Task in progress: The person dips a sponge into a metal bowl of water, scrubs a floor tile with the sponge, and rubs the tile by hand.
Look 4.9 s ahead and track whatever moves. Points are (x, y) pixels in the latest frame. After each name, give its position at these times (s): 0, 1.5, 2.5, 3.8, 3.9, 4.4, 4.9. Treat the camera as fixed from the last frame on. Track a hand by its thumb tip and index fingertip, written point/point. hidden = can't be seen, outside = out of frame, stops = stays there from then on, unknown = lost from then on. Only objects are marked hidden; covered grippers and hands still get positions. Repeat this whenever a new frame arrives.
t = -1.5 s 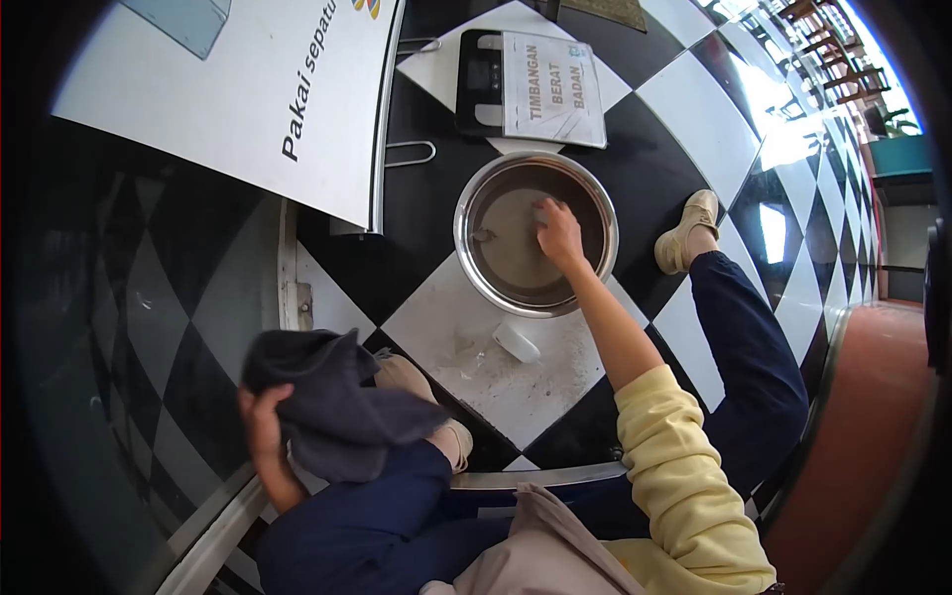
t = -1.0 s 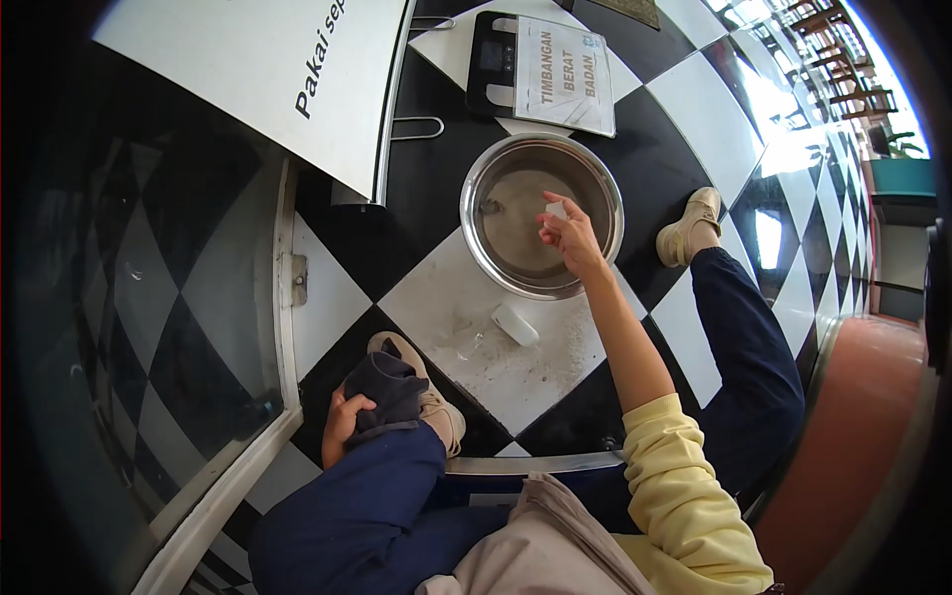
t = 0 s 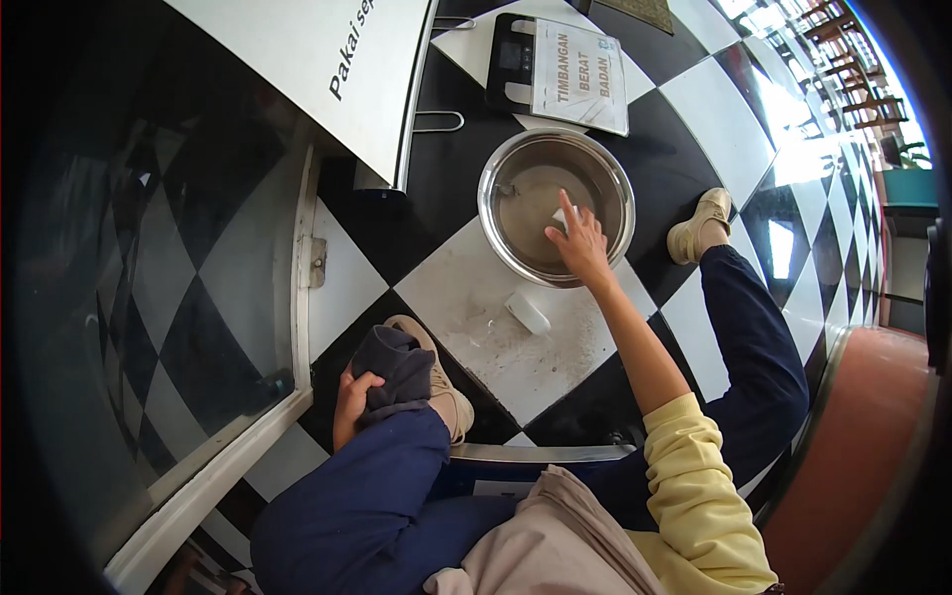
dark grey cloth: (393, 370) (419, 360) stops
white oblong scrubbing sponge: (527, 314) (568, 237) (441, 281) (459, 263) (460, 261) hidden hidden
left hand: (377, 380)/(378, 353) (399, 357)/(402, 333) (400, 354)/(399, 345) stops
right hand: (560, 224)/(567, 198) (561, 248)/(578, 215) (438, 290)/(435, 265) (458, 303)/(435, 282) (458, 290)/(440, 263) (452, 290)/(426, 272) (442, 292)/(421, 270)

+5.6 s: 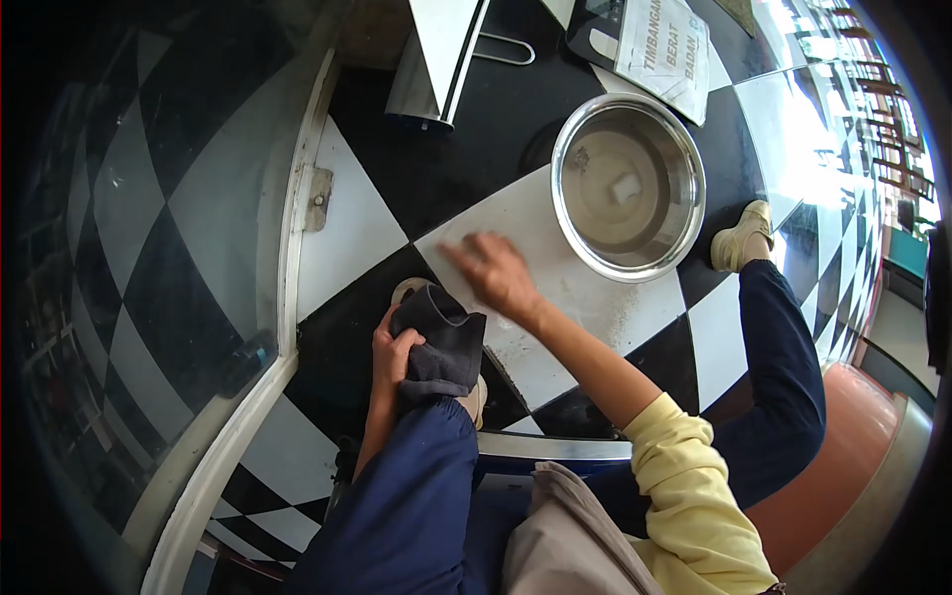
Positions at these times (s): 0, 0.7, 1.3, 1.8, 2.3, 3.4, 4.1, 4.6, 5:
dark grey cloth: (440, 342) (440, 345) (438, 343) (437, 340) (430, 336) (447, 364) (456, 353) (486, 366) (477, 361)
white oblong scrubbing sponge: hidden (477, 224) (492, 231) (593, 288) (621, 299) (528, 367) (457, 299) (499, 311) (485, 307)
round metal bowl: (628, 187) (628, 187) (628, 187) (628, 187) (628, 187) (628, 187) (624, 182) (665, 198) (714, 233)
left hand: (416, 335)/(417, 315) (415, 335)/(416, 314) (414, 335)/(417, 314) (414, 331)/(420, 305) (412, 319)/(414, 298) (430, 323)/(445, 306) (432, 313)/(455, 304) (466, 315)/(493, 312) unknown
right hand: (471, 261)/(450, 236) (482, 257)/(468, 220) (489, 266)/(483, 229) (583, 296)/(611, 274) (608, 312)/(622, 289) (518, 384)/(559, 321) (650, 255)/(652, 246) (695, 262)/(695, 255) (727, 290)/(729, 285)

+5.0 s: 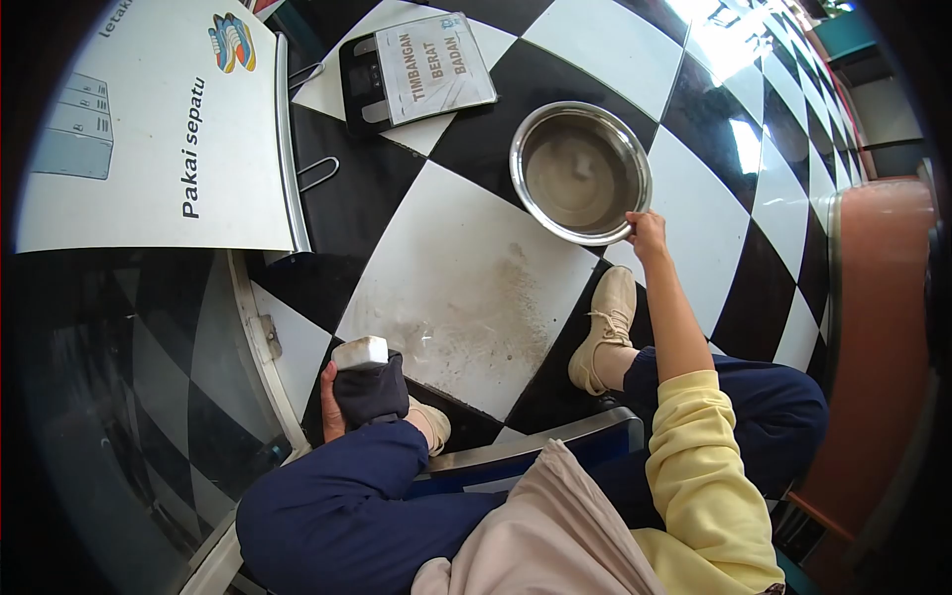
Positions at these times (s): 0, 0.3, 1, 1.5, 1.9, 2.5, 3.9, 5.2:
dark grey cloth: (367, 394) (364, 394) (357, 393) (370, 392) (375, 392) (372, 412) stops
white oblong scrubbing sponge: (352, 355) (347, 356) (335, 358) (360, 350) (442, 248) (577, 207) (385, 312) (389, 306)
clear plastic wrapper: (418, 344) (418, 344) (405, 251) (385, 150) stops
right hand: (626, 212)/(627, 206) (634, 203)/(644, 191) (405, 249)/(400, 245) (375, 288)/(374, 269) (451, 261)/(451, 236) (579, 212)/(583, 192) (397, 314)/(385, 286) (400, 313)/(373, 305)

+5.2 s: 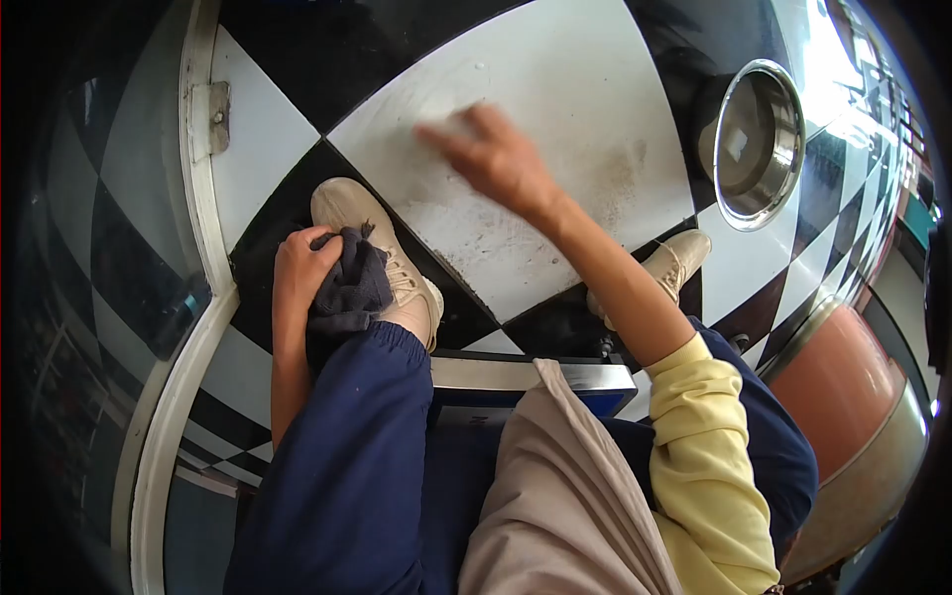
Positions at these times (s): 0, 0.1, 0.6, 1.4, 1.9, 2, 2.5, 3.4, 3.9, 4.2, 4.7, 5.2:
white oblong scrubbing sponge: (451, 131) (486, 80) (434, 159) (474, 84) (397, 171) (442, 96) (405, 149) (391, 128) (422, 80) (409, 85) (369, 159) (392, 83)
right hand: (459, 146)/(429, 119) (473, 120)/(456, 81) (441, 176)/(400, 160) (464, 125)/(443, 82) (424, 175)/(385, 153) (445, 132)/(422, 93) (429, 158)/(394, 132) (407, 160)/(369, 132) (424, 124)/(397, 84) (423, 120)/(394, 83) (398, 165)/(360, 138) (402, 126)/(370, 95)

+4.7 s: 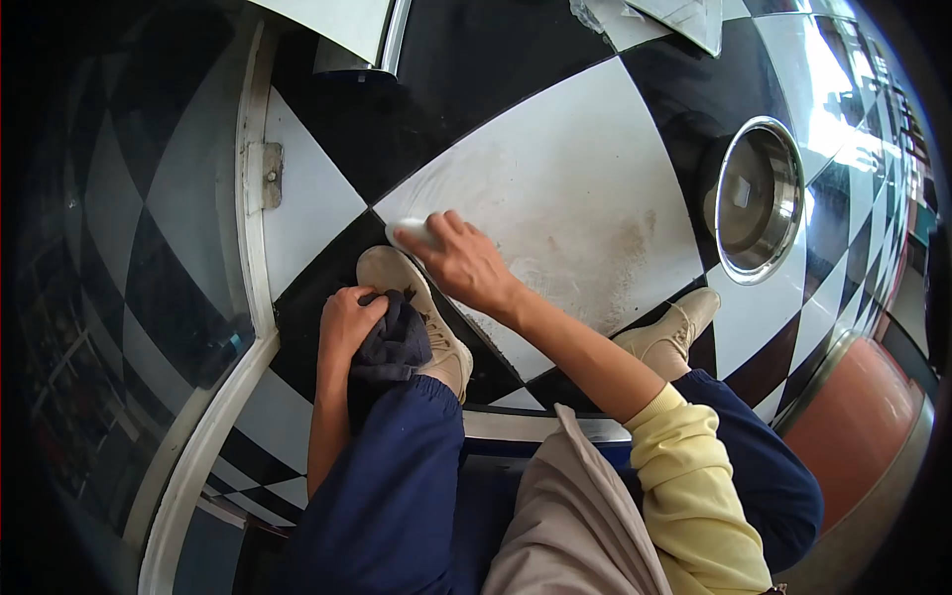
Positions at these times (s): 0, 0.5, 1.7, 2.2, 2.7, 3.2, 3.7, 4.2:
white oblong scrubbing sponge: (414, 234) (434, 166) (425, 171) (390, 227) (410, 192) (411, 180) (398, 228) (483, 173)
right hand: (438, 239)/(406, 215) (443, 205)/(415, 176) (430, 207)/(406, 175) (414, 233)/(381, 213) (427, 223)/(392, 199) (417, 216)/(390, 191) (425, 234)/(392, 209) (482, 210)/(459, 175)

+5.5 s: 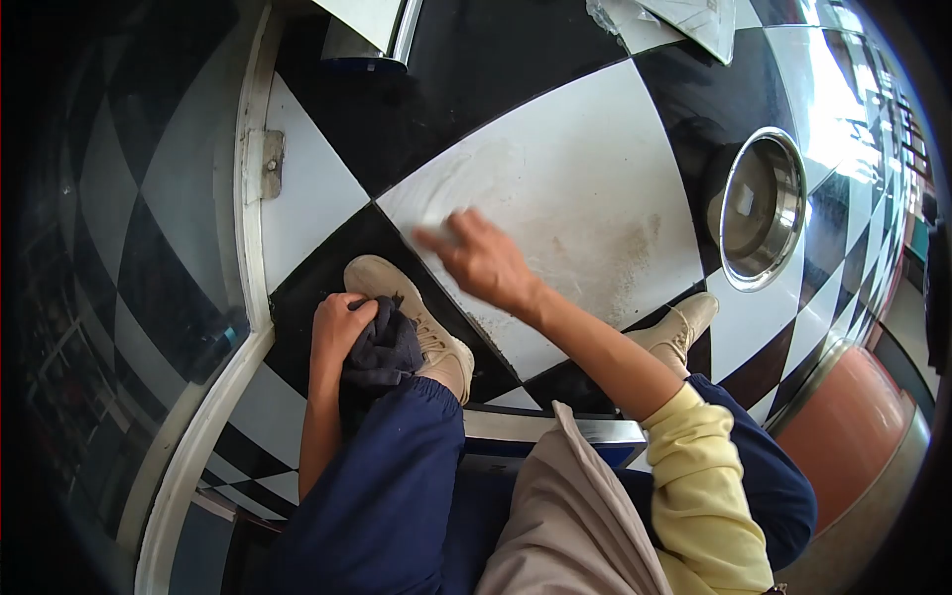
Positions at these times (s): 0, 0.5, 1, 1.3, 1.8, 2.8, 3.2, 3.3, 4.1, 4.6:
white oblong scrubbing sponge: (431, 238) (405, 190) (401, 226) (428, 251) (480, 171) (446, 171) (392, 232) (419, 203) (477, 175) (462, 199)
right hand: (451, 253)/(417, 235) (429, 214)/(395, 210) (422, 215)/(392, 218) (453, 260)/(419, 246) (477, 211)/(459, 171) (447, 214)/(426, 182) (417, 246)/(390, 215) (431, 230)/(410, 195) (466, 214)/(451, 176) (469, 226)/(449, 193)

